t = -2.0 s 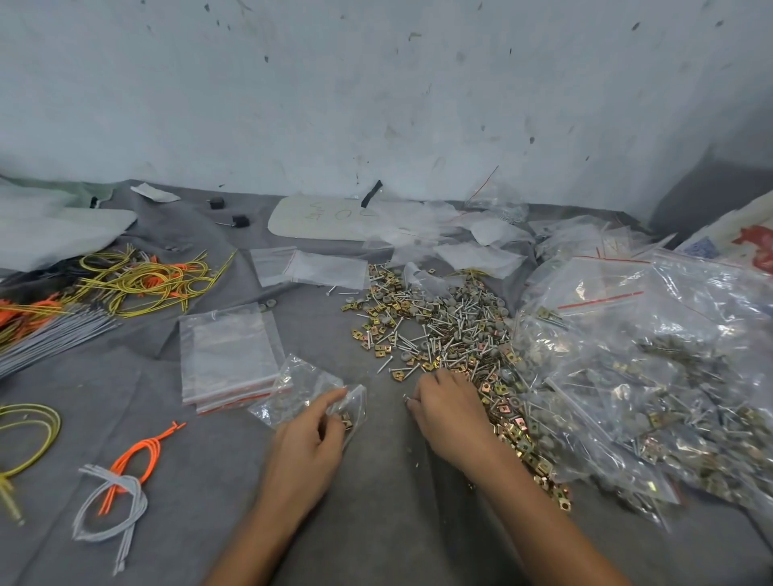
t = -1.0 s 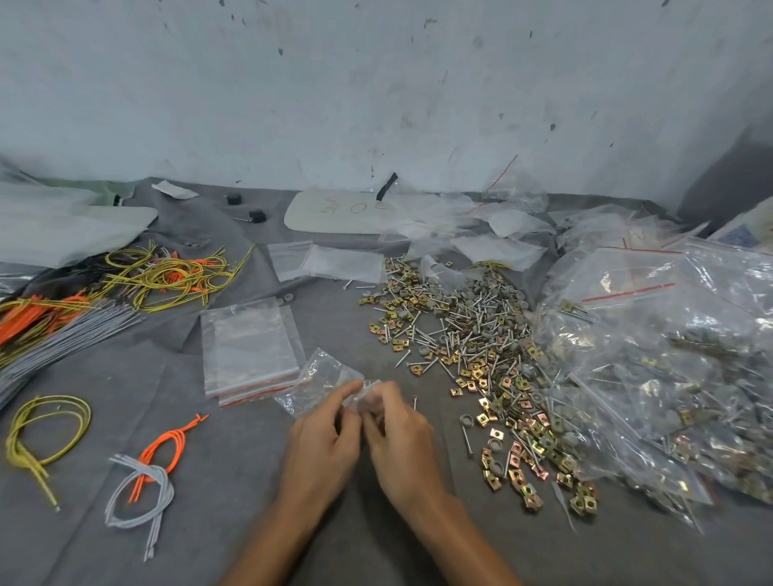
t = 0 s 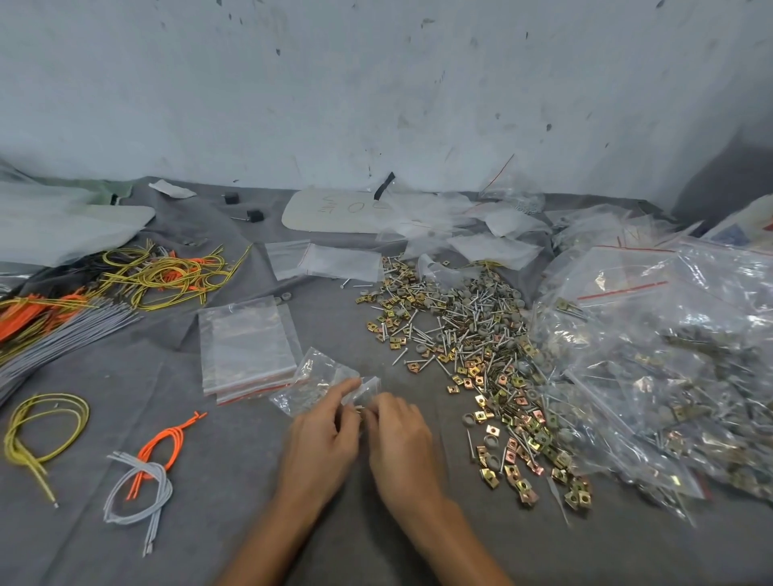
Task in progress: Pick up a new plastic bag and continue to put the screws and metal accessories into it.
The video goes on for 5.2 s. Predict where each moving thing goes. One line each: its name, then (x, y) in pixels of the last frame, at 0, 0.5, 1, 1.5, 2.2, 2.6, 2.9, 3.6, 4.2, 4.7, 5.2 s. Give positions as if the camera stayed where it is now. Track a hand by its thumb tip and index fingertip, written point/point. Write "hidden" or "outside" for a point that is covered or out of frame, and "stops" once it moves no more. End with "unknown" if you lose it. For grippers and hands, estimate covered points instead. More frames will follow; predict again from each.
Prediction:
silver screw: (470, 445) (453, 431) (437, 417) hidden hidden hidden hidden hidden hidden hidden hidden
silver screw: hidden hidden hidden hidden hidden (414, 361) (360, 409) hidden hidden hidden hidden
right hand: (367, 411)/(368, 416) (420, 429)/(422, 427) (442, 422)/(449, 432) (360, 413)/(365, 418) (447, 358)/(449, 357) (426, 366)/(422, 375) (371, 414)/(371, 420) (360, 406)/(370, 406) (443, 362)/(437, 358) (367, 411)/(363, 408) (360, 425)/(343, 413)

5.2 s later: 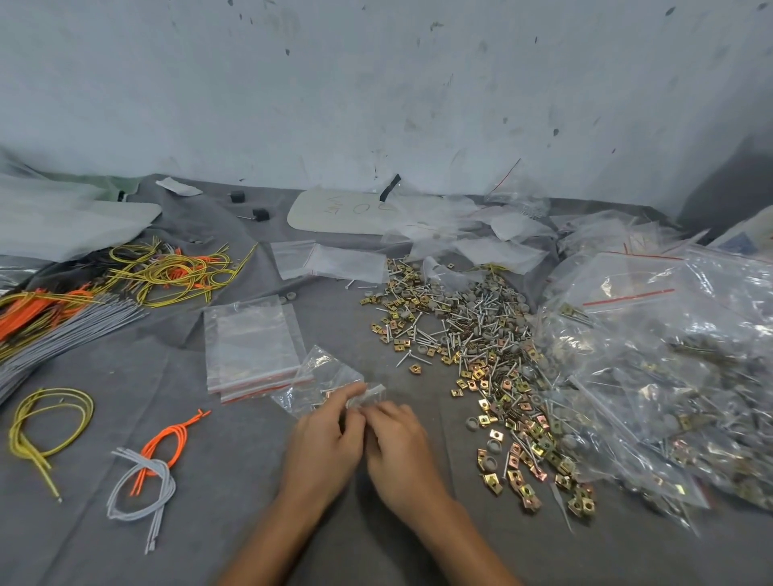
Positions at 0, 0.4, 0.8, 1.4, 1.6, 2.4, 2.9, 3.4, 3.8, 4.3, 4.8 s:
clear zip bag with hardware: (326, 385) (338, 391) (334, 392) (331, 388) (333, 388) (335, 389) (333, 388) (341, 389) (342, 391) (340, 391) (336, 389)
left hand: (356, 410)/(367, 382) (328, 406)/(337, 392) (341, 399)/(342, 385) (376, 426)/(367, 393) (367, 410)/(367, 394) (364, 406)/(366, 397) (359, 408)/(365, 398) (359, 412)/(366, 400) stops
right hand: (364, 427)/(347, 415) (376, 422)/(365, 424) (377, 417)/(363, 401) (394, 421)/(364, 405) (434, 352)/(425, 352) (432, 341)/(432, 345) (363, 429)/(370, 428) (385, 432)/(371, 419) (542, 386)/(545, 393) (541, 389)/(537, 383) (373, 419)/(367, 411)

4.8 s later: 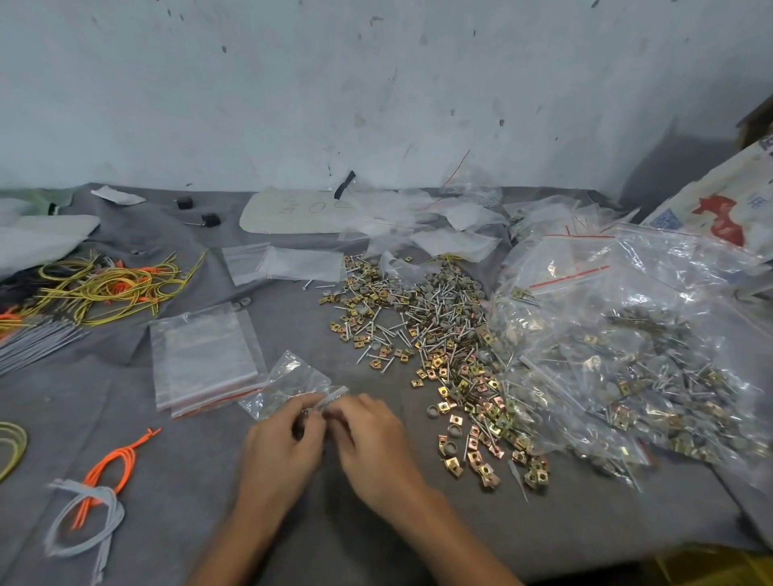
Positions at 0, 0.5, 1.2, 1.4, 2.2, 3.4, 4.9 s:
right hand: (332, 418)/(326, 410) (369, 356)/(366, 356) (377, 344)/(376, 347) (359, 375)/(361, 379) (333, 430)/(320, 422) (392, 334)/(385, 334) (446, 317)/(450, 325)

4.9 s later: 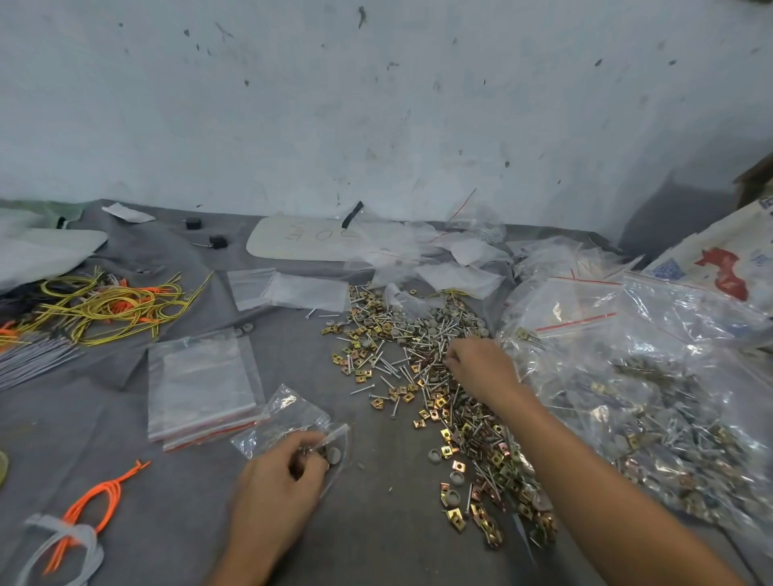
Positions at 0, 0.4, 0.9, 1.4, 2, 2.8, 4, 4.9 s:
clear zip bag with hardware: (291, 430) (291, 430) (289, 429) (292, 434) (291, 429) (292, 431) (353, 474) outside
left hand: (317, 458)/(329, 447) (317, 454)/(329, 430) (324, 468)/(328, 436) (322, 459)/(330, 439) (317, 456)/(325, 438) (318, 453)/(326, 435) (313, 470)/(313, 450) outside/(349, 564)
right hand: (450, 355)/(454, 364) (391, 398)/(391, 410) (329, 451)/(353, 446) (424, 380)/(417, 376) (458, 335)/(453, 346) (415, 357)/(416, 357) (383, 387)/(362, 386) outside/(373, 574)

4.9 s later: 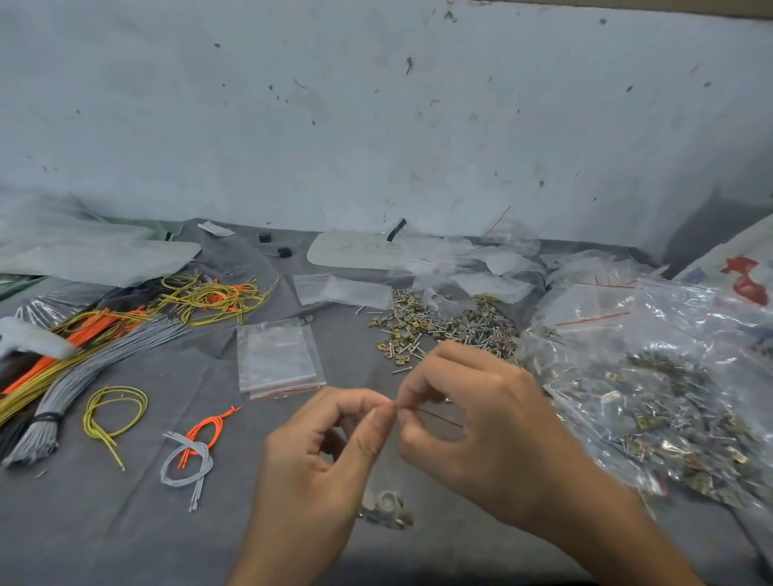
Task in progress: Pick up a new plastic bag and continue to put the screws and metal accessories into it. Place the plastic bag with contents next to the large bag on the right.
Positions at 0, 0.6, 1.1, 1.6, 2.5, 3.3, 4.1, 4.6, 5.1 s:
clear zip bag with hardware: (389, 471) (382, 458) (391, 453) (434, 468) (649, 426) (642, 420) stops
clear zip bag with red strip: (277, 354) (277, 354) (277, 354) (277, 354) (277, 354) (280, 350) (288, 387) (323, 402) (322, 418)
left hand: (387, 413)/(393, 408) (365, 412)/(372, 407) (360, 415)/(365, 407) (402, 446)/(386, 428) (395, 463)/(409, 451) (293, 387)/(290, 358) (327, 411)/(327, 423) (367, 440)/(355, 443) (372, 440)/(338, 441)
right hand: (401, 410)/(406, 410) (410, 427)/(418, 419) (464, 426)/(469, 429) (476, 435)/(476, 437) (672, 417)/(669, 431) (598, 463)/(635, 449) (364, 429)/(361, 428) (363, 417)/(368, 433) (372, 418)/(362, 435)

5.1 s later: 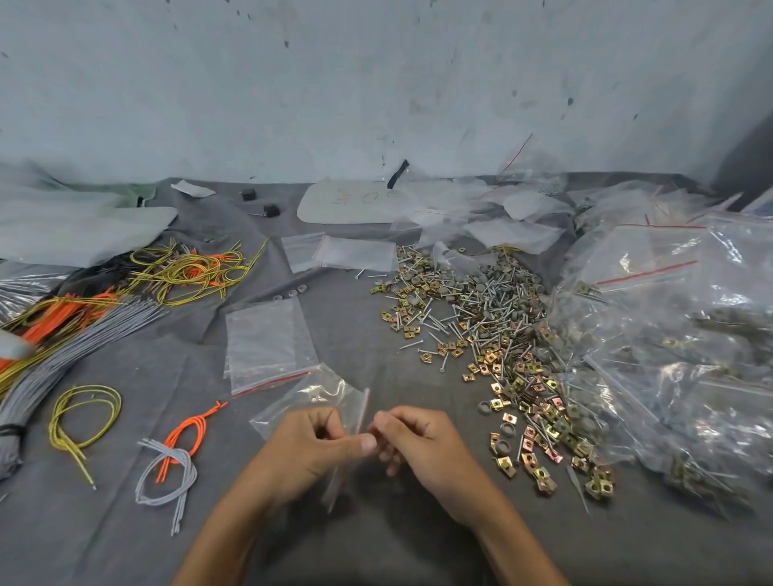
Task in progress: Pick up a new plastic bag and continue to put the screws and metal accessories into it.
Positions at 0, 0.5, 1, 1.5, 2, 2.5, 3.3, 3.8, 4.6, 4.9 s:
clear zip bag with red strip: (316, 420) (325, 422) (326, 424) (320, 421) (331, 411) (309, 403) (307, 400) (301, 401) (315, 399) (314, 398)
silver screw: (411, 344) (411, 344) (411, 344) (411, 344) (411, 344) (411, 344) (405, 347) (365, 405) (366, 415) (366, 415)
left hand: (378, 445)/(337, 449) (373, 433)/(352, 445) (359, 432)/(363, 440) (349, 450)/(356, 418) (325, 432)/(322, 409) (340, 440)/(348, 415) (351, 420)/(362, 402) (358, 416)/(362, 398) (354, 423)/(366, 394) (354, 424)/(366, 393)
right hand: (377, 415)/(366, 437) (372, 423)/(372, 441) (359, 431)/(367, 452) (376, 440)/(389, 452) (380, 445)/(395, 445) (406, 379)/(398, 379) (416, 351)/(421, 346) (365, 405)/(360, 396) (433, 363)/(451, 369) (451, 362)/(457, 377)

